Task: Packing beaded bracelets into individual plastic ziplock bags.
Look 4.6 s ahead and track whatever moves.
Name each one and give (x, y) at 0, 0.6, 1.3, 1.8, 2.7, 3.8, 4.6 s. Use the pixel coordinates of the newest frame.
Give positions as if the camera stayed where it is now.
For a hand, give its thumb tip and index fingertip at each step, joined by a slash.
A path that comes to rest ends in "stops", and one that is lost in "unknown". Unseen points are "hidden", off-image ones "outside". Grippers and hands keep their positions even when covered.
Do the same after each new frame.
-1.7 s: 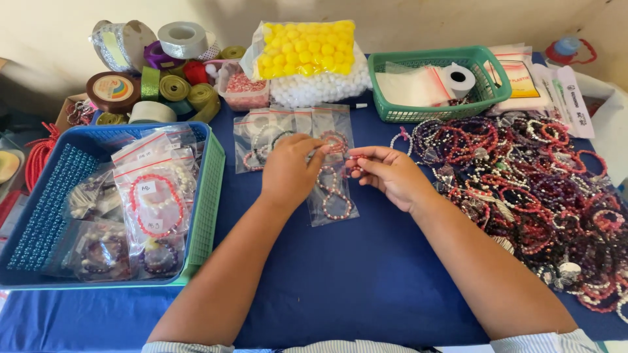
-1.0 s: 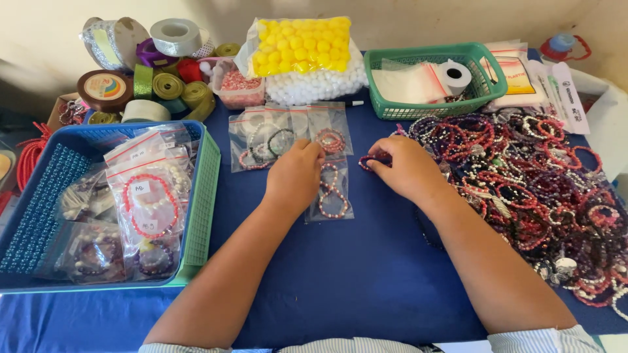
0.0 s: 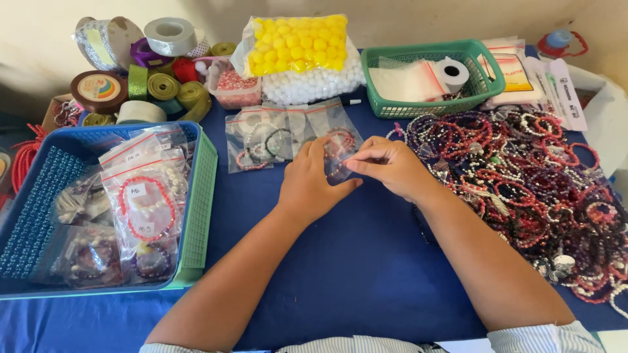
clear ziplock bag with pink-white bracelet: (339, 162) (346, 172) (349, 174) (351, 175) (350, 176) (342, 177) (348, 175)
red and purple beaded bracelet: (369, 163) (365, 161) (372, 169) (369, 173) (352, 174) (346, 157) (345, 166)
left hand: (358, 184)/(327, 137) (365, 195)/(338, 145) (367, 196)/(341, 146) (371, 196)/(347, 149) (372, 196)/(349, 152) (355, 170)/(329, 134) (351, 177)/(347, 158)
right hand: (352, 166)/(348, 163) (377, 172)/(379, 166) (382, 170)/(377, 165) (371, 167)/(365, 164) (361, 174)/(358, 156) (364, 158)/(360, 157) (365, 145)/(363, 131)

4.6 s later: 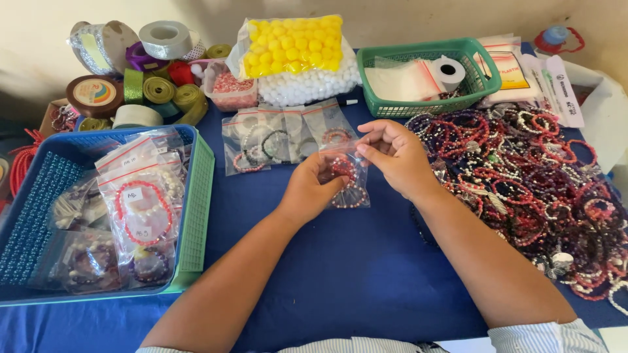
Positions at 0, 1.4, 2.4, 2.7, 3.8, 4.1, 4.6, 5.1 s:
clear ziplock bag with pink-white bracelet: (345, 176) (342, 190) (353, 191) (355, 191) (345, 190) (343, 190) stops
red and purple beaded bracelet: (341, 168) (340, 183) (351, 182) (353, 184) (343, 184) (341, 185) (336, 186) (336, 183)
left hand: (348, 179)/(344, 159) (339, 163)/(342, 160) stops
right hand: (361, 147)/(359, 132) (354, 158)/(362, 133) (349, 163)/(362, 122) (348, 163)/(360, 125) (350, 162)/(362, 131) (350, 162)/(362, 130) (353, 158)/(363, 128) (354, 156)/(364, 132)

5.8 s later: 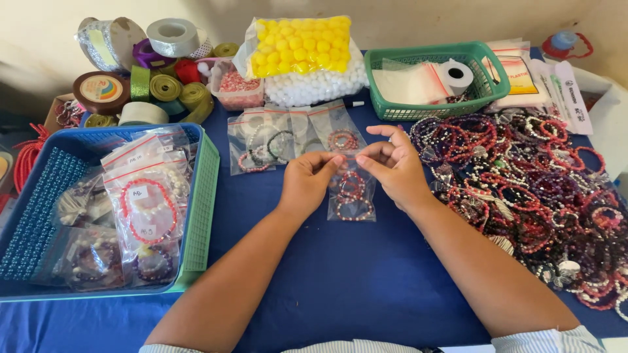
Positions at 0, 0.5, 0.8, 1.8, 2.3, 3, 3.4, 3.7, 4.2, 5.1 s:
clear ziplock bag with pink-white bracelet: (350, 188) (352, 190) (349, 190) (337, 148) (321, 138) (315, 135) stops
red and purple beaded bracelet: (350, 183) (353, 184) (349, 185) (336, 142) (318, 132) (315, 128) stops
left hand: (338, 160)/(343, 160) (340, 160)/(344, 162) (342, 163)/(344, 163) (333, 150)/(321, 128) (311, 154)/(299, 122) (318, 164)/(319, 150) (357, 157)/(362, 148) (400, 117)/(401, 108) (406, 96)/(411, 91) (398, 89)/(401, 90)
right hand: (361, 160)/(370, 131) (359, 161)/(368, 127) (359, 161)/(367, 130) (350, 165)/(353, 153) (332, 144)/(329, 127) (329, 149)/(325, 137) (383, 136)/(384, 124) (439, 104)/(443, 99) (433, 95)/(445, 84) (437, 89)/(444, 88)

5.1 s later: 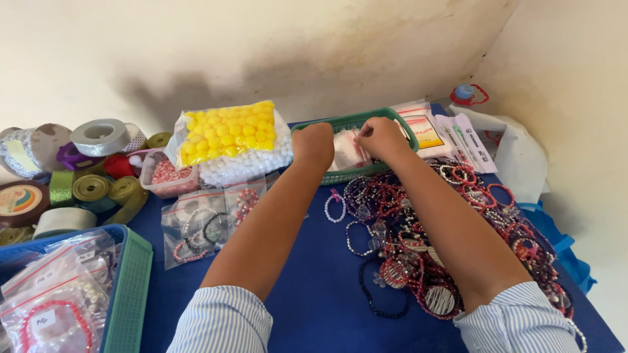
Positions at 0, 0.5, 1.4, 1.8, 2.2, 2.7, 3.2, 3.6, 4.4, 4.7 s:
empty clear ziplock bag: (347, 147) (337, 145) (262, 232) (262, 256) (259, 254) (258, 257) (258, 258) (260, 260) (265, 270) (266, 267)
left hand: (322, 144)/(325, 144) (310, 137)/(320, 132) (226, 230)/(236, 215) (255, 252)/(254, 245) (261, 248)/(259, 241) (265, 247)/(261, 245) (260, 248)/(259, 248) (261, 247)/(255, 252) (265, 256)/(260, 253) (258, 247)/(258, 240)
right hand: (356, 140)/(363, 138) (357, 137)/(359, 134) (292, 219)/(288, 211) (280, 243)/(277, 231) (277, 247)/(274, 233) (271, 254)/(266, 240) (268, 249)/(267, 242) (268, 250)/(266, 243) (270, 252)/(267, 234) (274, 242)/(271, 237)

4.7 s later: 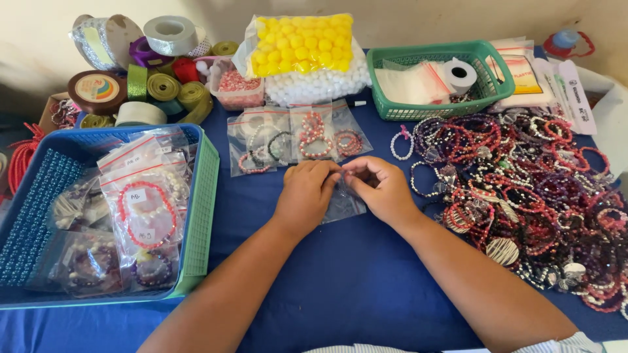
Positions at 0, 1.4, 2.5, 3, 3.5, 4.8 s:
empty clear ziplock bag: (339, 199) (339, 195) (333, 192) (328, 186) (332, 192) (343, 165)
left hand: (338, 177)/(338, 171) (334, 172)/(336, 172) (331, 164)/(323, 169) (324, 159)/(318, 163) (330, 166)/(324, 169) (334, 182)/(331, 168)
right hand: (347, 177)/(345, 172) (346, 175)/(343, 171) (349, 180)/(339, 184) (342, 191)/(339, 195) (339, 185)/(341, 182) (366, 157)/(365, 171)

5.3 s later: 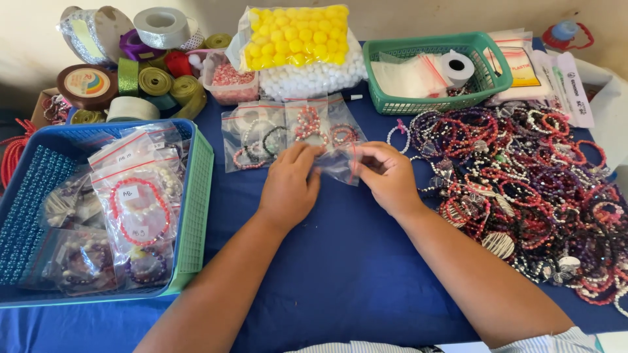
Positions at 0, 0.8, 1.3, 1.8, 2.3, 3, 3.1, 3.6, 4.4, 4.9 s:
empty clear ziplock bag: (336, 164) (329, 172) (325, 174) (299, 172) stops
dark and white beaded bracelet: (425, 174) (425, 174) (425, 174) (425, 174) (441, 173) (442, 173) (442, 174) (443, 163) (451, 127) (434, 121)
left hand: (318, 173)/(321, 149) (335, 180)/(327, 162) (344, 184)/(335, 148) (378, 197)/(381, 173) (431, 184)/(442, 170) (438, 186)/(440, 170) (438, 186)/(439, 172) (443, 165)/(442, 158) (450, 134)/(450, 118) (447, 146)/(440, 132)
right hand: (353, 165)/(350, 152) (339, 182)/(342, 171) (353, 182)/(352, 174) (414, 166)/(419, 153) (453, 173)/(452, 169) (450, 175)/(454, 177) (450, 176)/(452, 177) (449, 163)/(442, 166) (456, 131)/(453, 128) (451, 118)/(446, 114)

